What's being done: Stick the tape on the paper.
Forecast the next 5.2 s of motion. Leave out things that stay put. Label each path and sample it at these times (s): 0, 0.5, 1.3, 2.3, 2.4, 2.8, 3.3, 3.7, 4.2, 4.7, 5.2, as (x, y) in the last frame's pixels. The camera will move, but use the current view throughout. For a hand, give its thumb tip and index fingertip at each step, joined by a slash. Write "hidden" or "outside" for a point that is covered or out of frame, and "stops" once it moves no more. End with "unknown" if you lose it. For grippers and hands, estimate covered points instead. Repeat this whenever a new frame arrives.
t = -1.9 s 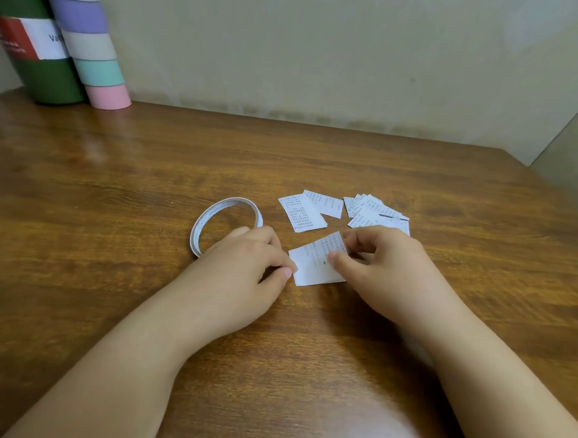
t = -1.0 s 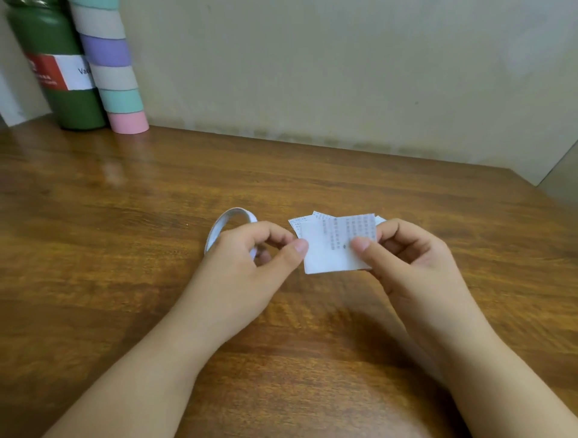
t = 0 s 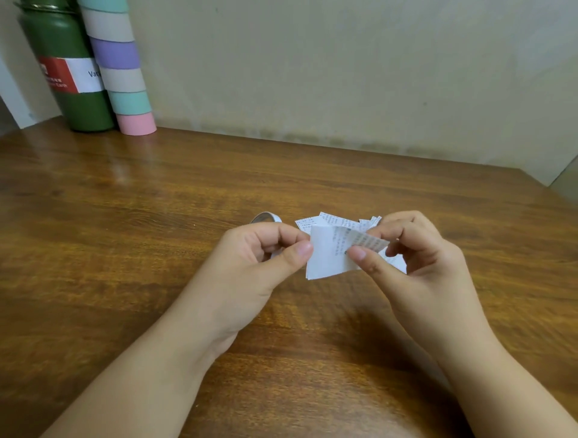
white tape roll: (264, 237) (266, 239) (257, 239) (275, 245) (275, 246) (268, 237) (268, 237) (265, 235) (268, 206) hidden hidden
paper slip with text and black picture: (341, 251) (341, 266) (344, 268) (348, 279) (348, 279) (337, 254) (336, 253) (333, 251) (347, 201) (340, 170) (349, 176)
left hand: (316, 245)/(319, 254) (321, 245)/(325, 265) (314, 246)/(317, 256) (323, 262)/(328, 267) (323, 259)/(327, 267) (307, 236)/(314, 250) (310, 234)/(314, 245) (304, 234)/(313, 247) (312, 183)/(325, 200) (311, 155)/(325, 158) (325, 176)/(331, 180)
right hand: (351, 252)/(360, 246) (346, 263)/(351, 262) (339, 256)/(354, 265) (339, 259)/(349, 271) (339, 260)/(350, 274) (359, 248)/(368, 261) (355, 242)/(372, 259) (353, 243)/(367, 254) (371, 191)/(393, 204) (361, 162)/(365, 170) (365, 173)/(369, 182)

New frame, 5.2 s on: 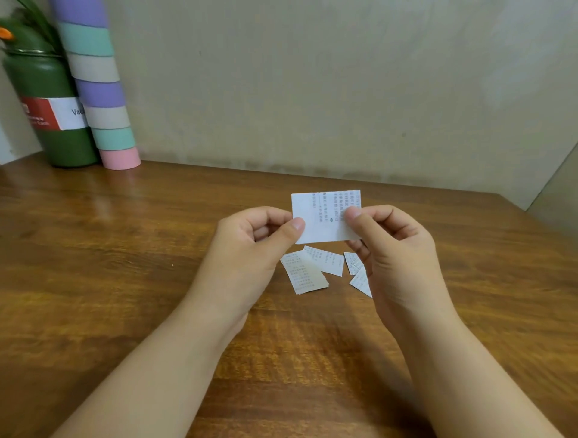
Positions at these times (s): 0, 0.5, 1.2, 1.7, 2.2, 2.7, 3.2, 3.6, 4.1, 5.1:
white tape roll: hidden hidden (260, 274) (257, 273) (260, 274) (263, 274) (266, 274) (248, 272) (228, 270) (229, 270)
paper slip with text and black picture: (327, 217) (327, 218) (318, 219) (319, 219) (321, 218) (329, 224) (317, 220) (317, 261) (317, 308) (315, 305)
left hand: (302, 217)/(308, 222) (302, 221)/(306, 223) (291, 225)/(296, 224) (292, 226)/(295, 223) (295, 219)/(300, 229) (301, 226)/(306, 234) (290, 217)/(304, 229) (302, 251)/(294, 267) (305, 306)/(294, 297) (304, 306)/(295, 298)
right hand: (343, 212)/(347, 222) (343, 211)/(346, 222) (340, 215)/(349, 232) (343, 214)/(356, 225) (343, 211)/(341, 227) (335, 217)/(334, 227) (350, 214)/(346, 203) (312, 250)/(312, 259) (302, 294)/(326, 289) (309, 296)/(321, 284)

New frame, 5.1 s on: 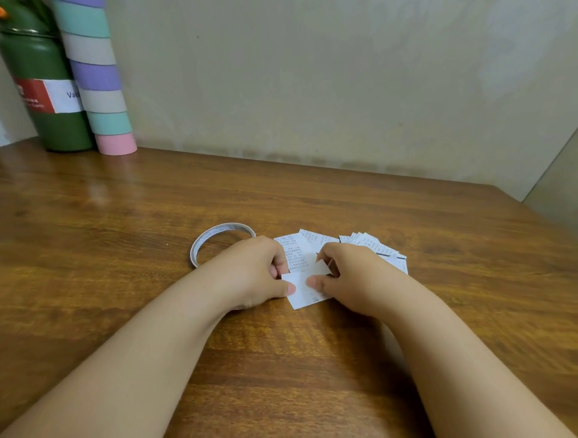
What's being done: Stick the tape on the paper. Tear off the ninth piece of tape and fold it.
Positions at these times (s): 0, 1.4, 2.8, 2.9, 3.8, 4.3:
white tape roll: (223, 247) (224, 248) (299, 220) (300, 218) (294, 204) (291, 204)
left hand: (298, 285)/(289, 276) (298, 285)/(289, 276) (307, 216)/(318, 179) (315, 210)/(320, 187) (303, 211)/(311, 219) (302, 204)/(307, 218)
right hand: (303, 276)/(316, 265) (302, 279)/(313, 266) (323, 210)/(319, 196) (329, 204)/(326, 190) (311, 210)/(318, 207) (321, 198)/(325, 161)

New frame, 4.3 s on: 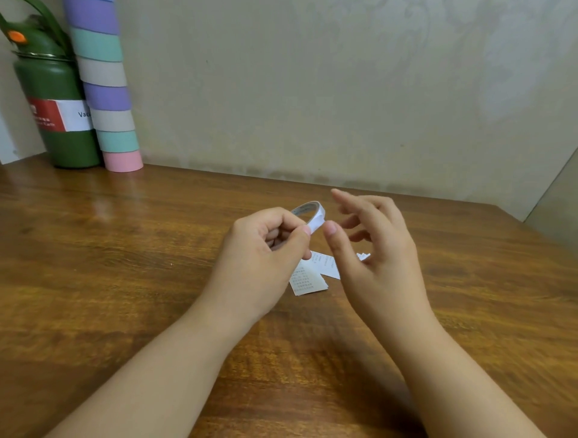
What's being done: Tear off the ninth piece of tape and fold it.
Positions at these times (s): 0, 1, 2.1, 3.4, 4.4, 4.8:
white tape roll: (298, 228) (277, 242) (286, 241) (269, 224) (290, 205) (291, 209)
small piece of tape: hidden hidden (307, 190) (283, 196) (337, 215) (339, 216)
left hand: (308, 228)/(314, 242) (319, 238)/(308, 246) (299, 221)/(326, 207) (282, 201)/(292, 200) (325, 228)/(350, 207) (323, 233)/(353, 213)
right hand: (327, 223)/(332, 186) (308, 239)/(308, 242) (328, 242)/(297, 191) (352, 223)/(333, 184) (334, 218)/(330, 220) (337, 221)/(332, 224)

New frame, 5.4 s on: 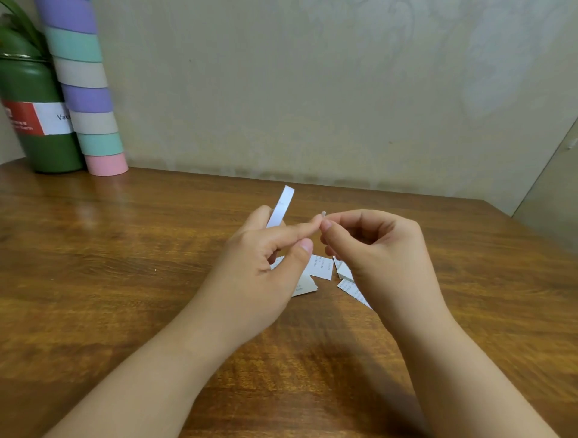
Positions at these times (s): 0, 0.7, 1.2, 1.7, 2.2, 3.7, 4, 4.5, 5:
white tape roll: (278, 213) (279, 217) (288, 225) (288, 228) (289, 229) (287, 231) (288, 232) (278, 239) (274, 249)
small piece of tape: (323, 216) (323, 216) (324, 220) (323, 216) (322, 223) (321, 221) (324, 222) (311, 219) (280, 187)
left hand: (309, 238)/(334, 211) (312, 236)/(334, 212) (313, 234)/(337, 217) (314, 236)/(340, 214) (313, 244)/(336, 220) (309, 231)/(335, 218) (310, 230)/(337, 221) (293, 218)/(324, 218) (267, 214)/(292, 176)
right hand: (320, 221)/(316, 226) (319, 220)/(318, 227) (322, 225)/(318, 233) (320, 222)/(316, 227) (321, 229)/(316, 234) (318, 228)/(315, 234) (324, 232)/(324, 241) (339, 223)/(337, 233) (377, 253)/(377, 263)

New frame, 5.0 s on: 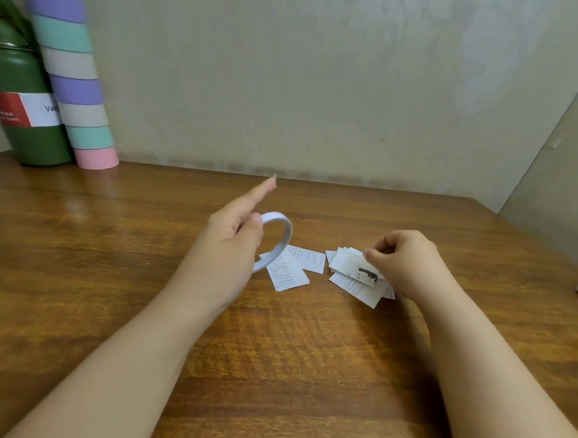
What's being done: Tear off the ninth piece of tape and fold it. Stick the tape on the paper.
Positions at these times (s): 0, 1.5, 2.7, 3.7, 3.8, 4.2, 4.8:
white tape roll: (267, 242) (231, 276) (231, 279) (231, 282) hidden hidden hidden
printed paper slip: (284, 269) (284, 269) (295, 268) (298, 310) stops
small piece of tape: (274, 181) (269, 217) (272, 221) (278, 227) (279, 230) (283, 234) (290, 237)
left hand: (260, 207)/(285, 170) (252, 229)/(273, 221) (257, 234)/(277, 225) (255, 238)/(280, 232) (259, 241)/(283, 236) (266, 244)/(287, 239) (273, 254)/(299, 238)
right hand: (368, 248)/(368, 257) (270, 280)/(287, 257) (293, 276)/(299, 245) (278, 273)/(281, 249) (284, 241)/(279, 221) (286, 234)/(282, 236) (304, 229)/(291, 238)

